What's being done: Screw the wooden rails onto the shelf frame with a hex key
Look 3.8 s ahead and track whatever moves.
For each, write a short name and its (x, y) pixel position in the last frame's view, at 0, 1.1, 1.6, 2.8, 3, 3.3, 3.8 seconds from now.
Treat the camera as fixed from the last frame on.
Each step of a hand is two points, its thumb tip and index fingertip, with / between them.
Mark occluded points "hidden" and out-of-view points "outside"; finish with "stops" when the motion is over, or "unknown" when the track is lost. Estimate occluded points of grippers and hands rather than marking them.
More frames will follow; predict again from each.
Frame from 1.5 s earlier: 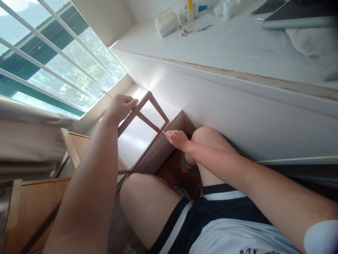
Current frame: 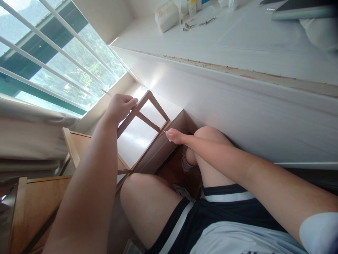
left hand: (137, 102)/(131, 111) (136, 101)/(130, 110) (137, 101)/(130, 110) (137, 101)/(134, 110) (137, 101)/(132, 110) (137, 100)/(133, 109) (131, 94)/(133, 105)
right hand: (166, 133)/(170, 142) (166, 134)/(170, 138) (165, 135)/(168, 139) (163, 132)/(168, 138) (163, 134)/(167, 141) (164, 136)/(167, 142) (164, 140)/(168, 146)

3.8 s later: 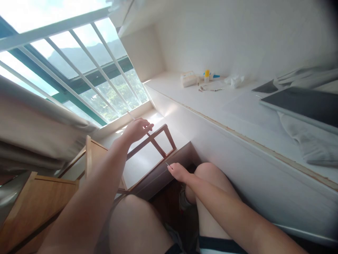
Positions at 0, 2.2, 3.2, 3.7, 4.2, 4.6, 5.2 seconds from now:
small metal screw: hidden hidden hidden (188, 78) (152, 128) (159, 127) (160, 123)
right hand: (168, 166)/(170, 173) (221, 91)/(215, 90) (228, 86)/(224, 89) (191, 82)/(194, 79) (154, 128)/(158, 126) (159, 129)/(160, 128) (163, 126)/(163, 126)

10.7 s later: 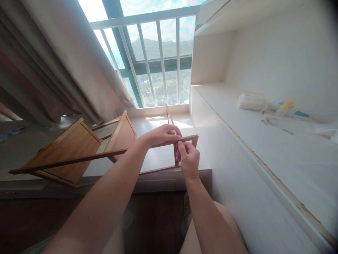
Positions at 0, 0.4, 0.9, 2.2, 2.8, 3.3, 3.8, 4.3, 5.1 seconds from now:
small metal hex key: hidden hidden hidden (164, 171) (180, 160) (193, 145) (183, 141) stops
small metal screw: hidden hidden hidden (178, 143) (178, 143) (178, 143) (179, 135) stops
left hand: (182, 139)/(180, 139) (182, 139)/(181, 140) (182, 135)/(183, 134) (170, 165)/(185, 156) (185, 155)/(197, 151) (174, 143)/(182, 131) (175, 137)/(184, 129) stops
right hand: (180, 142)/(177, 148) (180, 143)/(175, 147) (180, 143)/(176, 149) (171, 173)/(178, 175) (188, 168)/(185, 167) (191, 148)/(190, 156) (183, 147)/(185, 155) (184, 147)/(186, 155) (183, 143)/(184, 155)

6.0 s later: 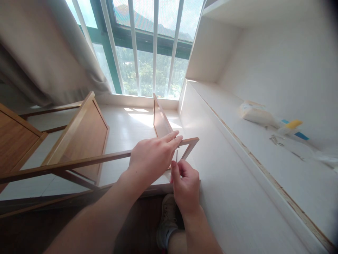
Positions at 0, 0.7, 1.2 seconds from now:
right hand: (172, 164)/(175, 179) (182, 156)/(185, 174) (186, 155)/(187, 172)

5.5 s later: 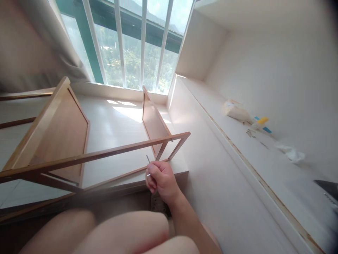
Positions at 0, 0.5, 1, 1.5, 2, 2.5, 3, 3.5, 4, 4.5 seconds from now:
small metal hex key: (148, 162) (150, 158) hidden hidden hidden (174, 148) (175, 146) (177, 150) (180, 157) (182, 160)
right hand: (148, 164)/(153, 179) (149, 163)/(155, 176) (161, 154)/(160, 169) (161, 152)/(159, 167) (169, 153)/(166, 163) (178, 149)/(171, 157) (178, 149)/(171, 147) (179, 151)/(174, 147) stops

